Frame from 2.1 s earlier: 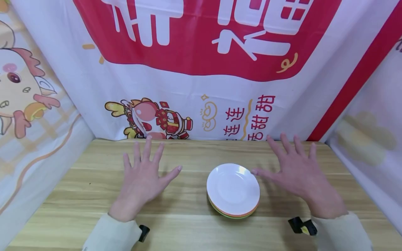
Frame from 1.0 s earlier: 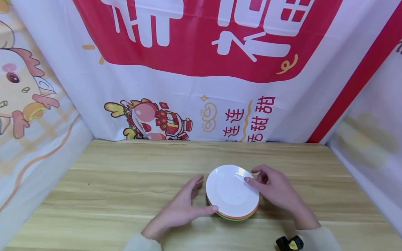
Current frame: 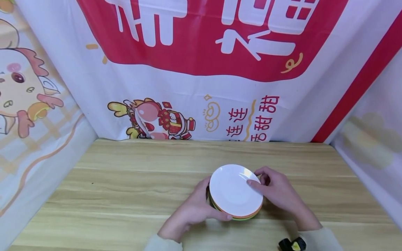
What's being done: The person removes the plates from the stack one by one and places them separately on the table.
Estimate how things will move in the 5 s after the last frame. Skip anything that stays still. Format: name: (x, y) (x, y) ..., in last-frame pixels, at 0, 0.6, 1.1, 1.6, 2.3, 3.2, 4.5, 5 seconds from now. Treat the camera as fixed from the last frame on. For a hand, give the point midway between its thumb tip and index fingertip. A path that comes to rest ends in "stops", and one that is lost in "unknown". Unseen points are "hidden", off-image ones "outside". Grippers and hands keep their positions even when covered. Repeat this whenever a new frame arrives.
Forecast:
white plate: (236, 190) (237, 189) (237, 189) (237, 189) (242, 187) (252, 176) (294, 160) (303, 164)
right hand: (246, 178) (247, 178) (247, 178) (247, 178) (252, 176) (267, 167) (307, 167) (315, 169)

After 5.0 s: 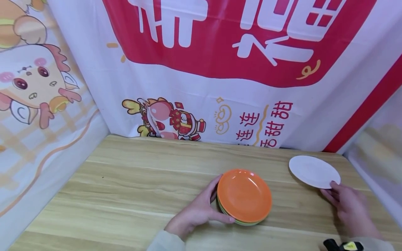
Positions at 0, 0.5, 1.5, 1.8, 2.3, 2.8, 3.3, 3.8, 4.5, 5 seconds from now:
white plate: (315, 172) (322, 174) (328, 176) stops
right hand: (327, 179) (334, 182) (342, 192) (341, 191) (345, 188) (333, 176) (293, 173) (268, 181) (261, 190) (262, 191)

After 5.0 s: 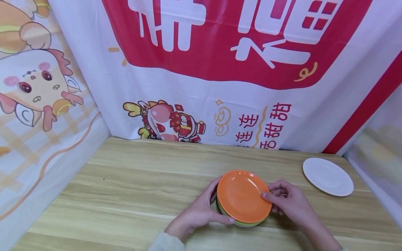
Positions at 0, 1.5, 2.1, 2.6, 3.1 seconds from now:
orange plate: (244, 197) (250, 196) (250, 196) (253, 190) (275, 186)
right hand: (261, 192) (266, 191) (266, 191) (271, 188) (292, 188)

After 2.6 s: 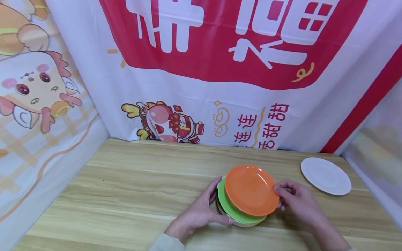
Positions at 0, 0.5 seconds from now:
orange plate: (252, 190) (274, 186)
right hand: (270, 187) (291, 188)

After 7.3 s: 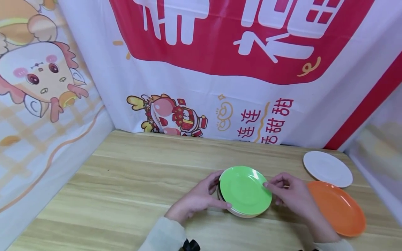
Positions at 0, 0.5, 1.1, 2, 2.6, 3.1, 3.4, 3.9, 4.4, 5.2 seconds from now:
green plate: (246, 190) (246, 190) (246, 189) (246, 189) (247, 189) (247, 189) (246, 189) (248, 189) (253, 188) (254, 188)

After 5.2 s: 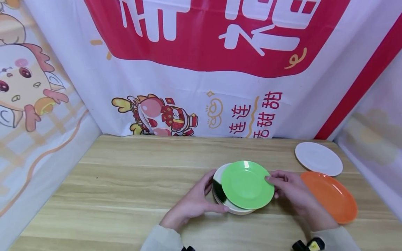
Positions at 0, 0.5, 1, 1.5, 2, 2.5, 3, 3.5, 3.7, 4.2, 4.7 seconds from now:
green plate: (247, 185) (248, 184) (247, 185) (248, 184) (249, 182) (251, 179) (254, 171) (260, 161) (263, 160) (267, 158) (269, 156)
right hand: (261, 176) (261, 176) (261, 176) (261, 176) (263, 175) (265, 173) (268, 168) (275, 162) (278, 161) (283, 161) (286, 160)

